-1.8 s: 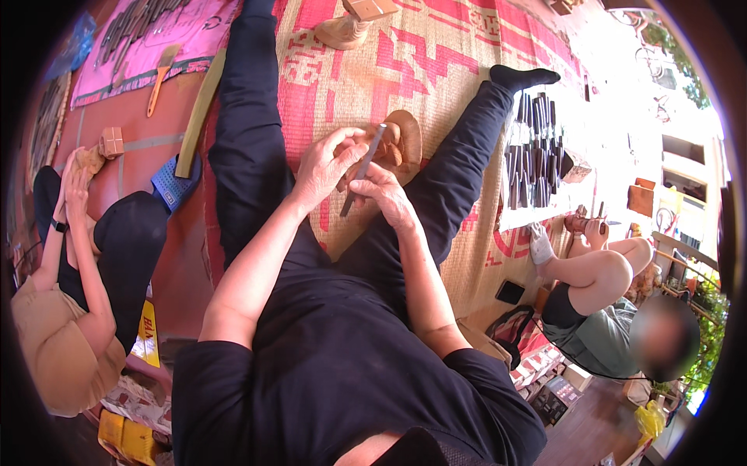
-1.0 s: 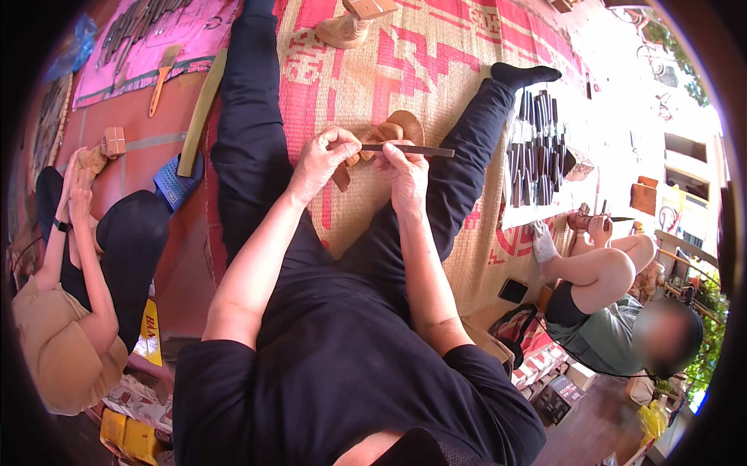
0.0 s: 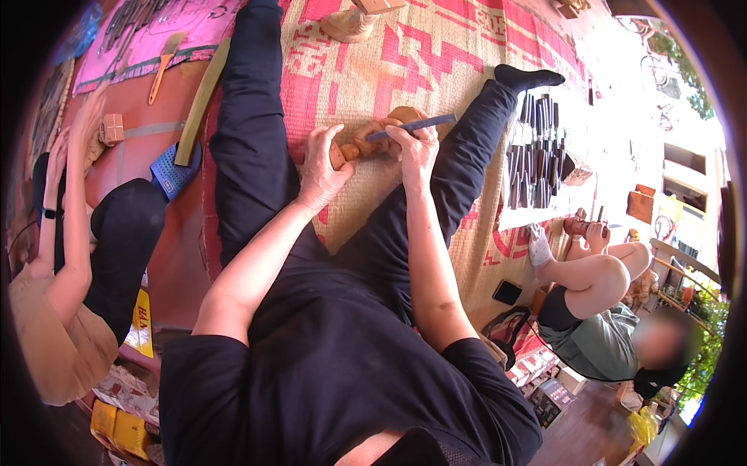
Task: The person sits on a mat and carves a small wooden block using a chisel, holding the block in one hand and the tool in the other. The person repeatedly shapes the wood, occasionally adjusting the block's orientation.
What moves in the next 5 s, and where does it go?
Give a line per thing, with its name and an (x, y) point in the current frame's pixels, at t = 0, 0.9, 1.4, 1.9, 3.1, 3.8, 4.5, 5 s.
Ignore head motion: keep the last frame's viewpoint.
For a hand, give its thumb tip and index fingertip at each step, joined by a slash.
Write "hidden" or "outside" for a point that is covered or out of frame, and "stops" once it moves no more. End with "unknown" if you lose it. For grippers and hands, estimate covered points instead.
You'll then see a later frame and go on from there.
right hand: (391, 131)/(398, 118) (393, 133)/(404, 120) (397, 129)/(409, 117) (394, 129)/(402, 120) (396, 125)/(408, 111) (390, 130)/(393, 121) (392, 131)/(399, 119) (396, 125)/(414, 107)

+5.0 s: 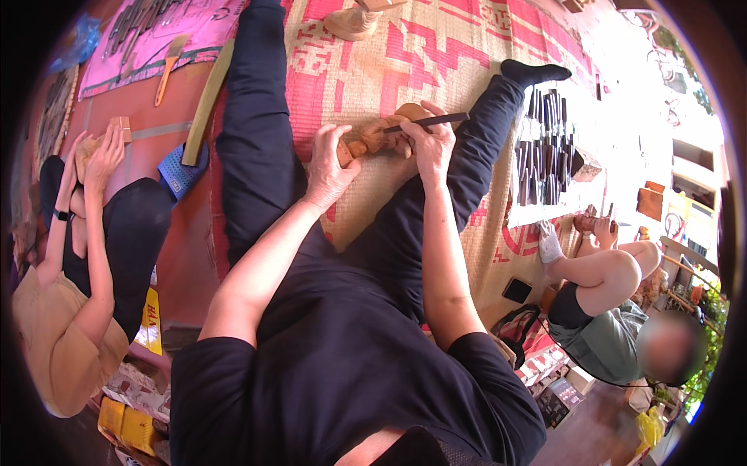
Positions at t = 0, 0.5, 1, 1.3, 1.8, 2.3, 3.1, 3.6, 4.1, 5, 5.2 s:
right hand: (402, 122)/(419, 102) (404, 126)/(420, 105) (407, 124)/(416, 108) (407, 130)/(417, 111) (404, 132)/(415, 110) (409, 131)/(420, 110) (409, 137)/(421, 116) (405, 134)/(416, 115) (411, 131)/(421, 115) (398, 130)/(416, 109) (405, 129)/(419, 111)

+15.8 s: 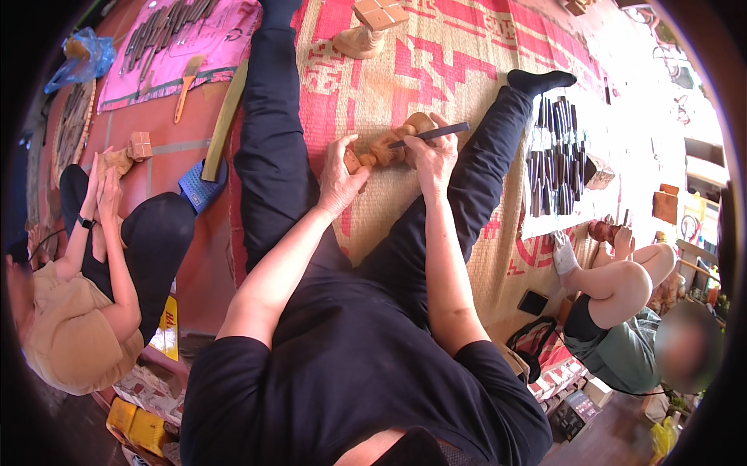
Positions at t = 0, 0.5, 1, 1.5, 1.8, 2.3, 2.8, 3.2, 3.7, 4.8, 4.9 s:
flat dark metal chisel: (428, 134) (428, 134) (434, 132) (421, 134) (430, 132) (425, 135) (446, 138) stops
right hand: (405, 139)/(427, 120) (410, 137)/(428, 120) (411, 139)/(420, 130) (399, 141)/(406, 129) (407, 140)/(416, 130) (409, 140)/(420, 126) (419, 138)/(438, 121) (425, 136)/(446, 117) (418, 141)/(437, 119) (419, 141)/(433, 125) (422, 141)/(440, 124)

